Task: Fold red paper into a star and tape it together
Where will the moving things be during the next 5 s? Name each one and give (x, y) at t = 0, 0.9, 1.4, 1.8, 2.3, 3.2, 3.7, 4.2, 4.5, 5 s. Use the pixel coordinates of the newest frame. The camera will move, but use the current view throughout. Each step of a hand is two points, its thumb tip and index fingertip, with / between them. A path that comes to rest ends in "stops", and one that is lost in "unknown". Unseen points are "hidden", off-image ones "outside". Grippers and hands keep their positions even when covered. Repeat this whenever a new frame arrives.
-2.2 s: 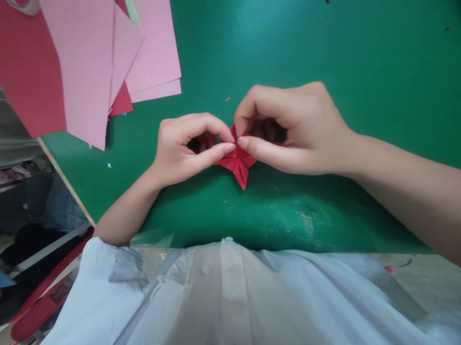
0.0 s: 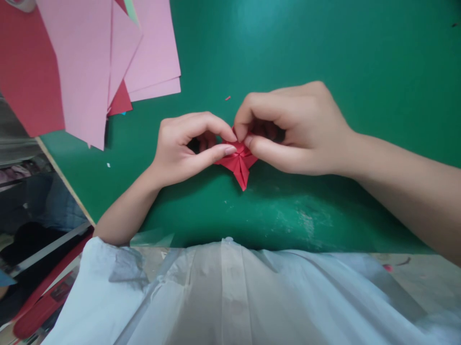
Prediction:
red origami paper star: (240, 156) (238, 156) (236, 148) (235, 149) (236, 148) (237, 145) (239, 146) (239, 147) (240, 146) (232, 137)
left hand: (241, 150)/(232, 143) (241, 148)/(229, 140) (234, 140)/(224, 133) (238, 142)/(221, 137) (234, 136)/(221, 137) (233, 141)/(224, 138) (239, 149)/(230, 139) (239, 154)/(228, 138) (238, 152)/(225, 136) (232, 135)/(225, 128)
right hand: (247, 135)/(244, 141) (231, 146)/(239, 142) (231, 137)/(233, 134) (228, 139)/(233, 136) (240, 141)/(232, 138) (248, 135)/(231, 137) (244, 129)/(237, 137) (244, 128)/(237, 137) (244, 129)/(237, 136) (236, 129)/(229, 123)

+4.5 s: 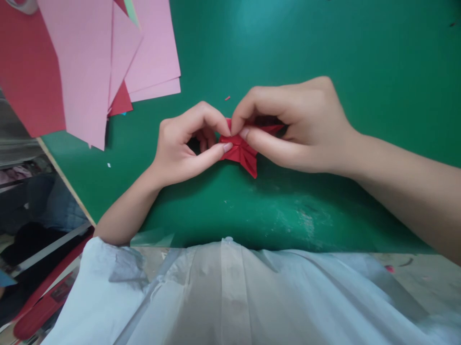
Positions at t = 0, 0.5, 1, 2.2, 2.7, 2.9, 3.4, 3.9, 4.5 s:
red origami paper star: (239, 146) (232, 136) (230, 138) (229, 159) (230, 162) stops
left hand: (238, 152)/(225, 136) (232, 134)/(224, 127) (230, 150)/(220, 128) (230, 148)/(224, 138) (230, 145)/(228, 139) (231, 145)/(229, 143) (230, 144)/(228, 142) (234, 149)/(228, 143) (237, 154)/(229, 144)
right hand: (244, 128)/(236, 135) (236, 129)/(228, 122) (231, 131)/(224, 124) (228, 148)/(232, 143) (231, 154)/(237, 149) (232, 157)/(238, 149) (236, 154)/(232, 145) (230, 159)/(232, 145) (232, 156)/(236, 147)

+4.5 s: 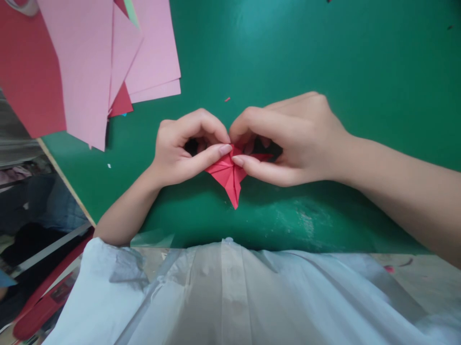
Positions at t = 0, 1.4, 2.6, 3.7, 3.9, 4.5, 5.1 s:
red origami paper star: (231, 165) (236, 145) (229, 144) (237, 143) (238, 146) (238, 156) (237, 158)
left hand: (237, 155)/(228, 145) (233, 145)/(227, 135) (226, 136)/(225, 126) (237, 152)/(227, 114) (239, 155)/(229, 118) (245, 163)/(234, 126) (248, 157)/(232, 151)
right hand: (232, 157)/(236, 149) (238, 136)/(234, 134) (235, 143)/(231, 133) (235, 118)/(229, 129) (234, 122)/(231, 130) (232, 131)/(233, 140) (239, 134)/(239, 145)

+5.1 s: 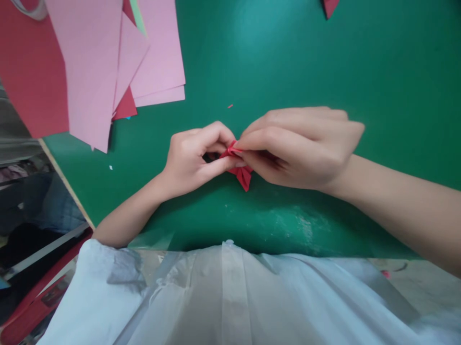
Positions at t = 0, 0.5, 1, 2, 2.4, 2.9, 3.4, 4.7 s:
red origami paper star: (240, 164) (234, 165) (233, 163) (226, 163) (224, 165) (224, 165) (225, 167) (224, 162)
left hand: (251, 163)/(235, 156) (246, 160)/(235, 160) (235, 158)/(234, 156) (225, 154)/(220, 165) (225, 155)/(223, 163) (222, 154)/(226, 161) (228, 156)/(223, 164) (226, 154)/(221, 164)
right hand: (242, 142)/(242, 151) (230, 147)/(234, 155) (225, 148)/(235, 155) (221, 147)/(224, 152) (220, 152)/(214, 154) (220, 151)/(214, 155) (220, 149)/(221, 156) (220, 146)/(221, 152)

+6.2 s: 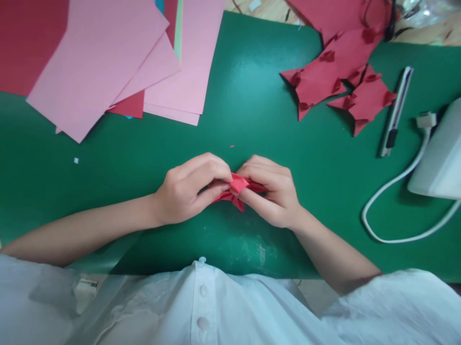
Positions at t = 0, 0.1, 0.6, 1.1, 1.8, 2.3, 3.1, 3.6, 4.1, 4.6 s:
red origami paper star: (236, 190) (236, 190) (234, 193) (234, 192) (233, 188) (232, 191) (232, 195) (235, 195) (236, 195) (242, 199)
left hand: (228, 182)/(230, 184) (230, 182)/(232, 184) (231, 185)/(232, 185) (222, 177)/(224, 183) (222, 181)/(219, 186) (226, 184)/(218, 190) (223, 179)/(222, 184) (225, 183)/(222, 191) (230, 184)/(224, 188) (229, 182)/(227, 189)
right hand: (231, 184)/(233, 190) (232, 185)/(233, 191) (230, 186)/(238, 197) (230, 187)/(236, 195) (228, 183)/(237, 197) (227, 185)/(234, 198) (225, 188)/(232, 194) (229, 188)/(242, 200) (232, 187)/(245, 200) (240, 186)/(257, 201)

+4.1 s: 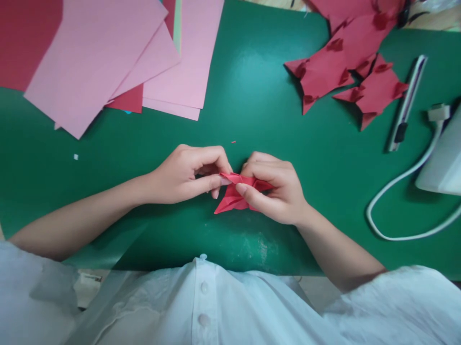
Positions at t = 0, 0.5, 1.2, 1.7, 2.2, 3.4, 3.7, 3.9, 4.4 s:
red origami paper star: (238, 191) (243, 195) (233, 193) (233, 198) (237, 193) (234, 179) (234, 180) (233, 181) (234, 189)
left hand: (231, 180)/(225, 184) (230, 178)/(228, 185) (235, 191)/(224, 187) (232, 185)/(223, 194) (228, 173)/(223, 185) (232, 165)/(219, 176) (234, 179)/(220, 179) (235, 184)/(230, 182) (230, 189)/(221, 192)
right hand: (234, 182)/(246, 196) (241, 182)/(259, 197) (228, 189)/(241, 200) (226, 191)/(237, 200) (231, 187)/(242, 197) (234, 176)/(244, 179) (233, 176)/(247, 184) (228, 184)/(245, 185) (230, 181)/(242, 189)

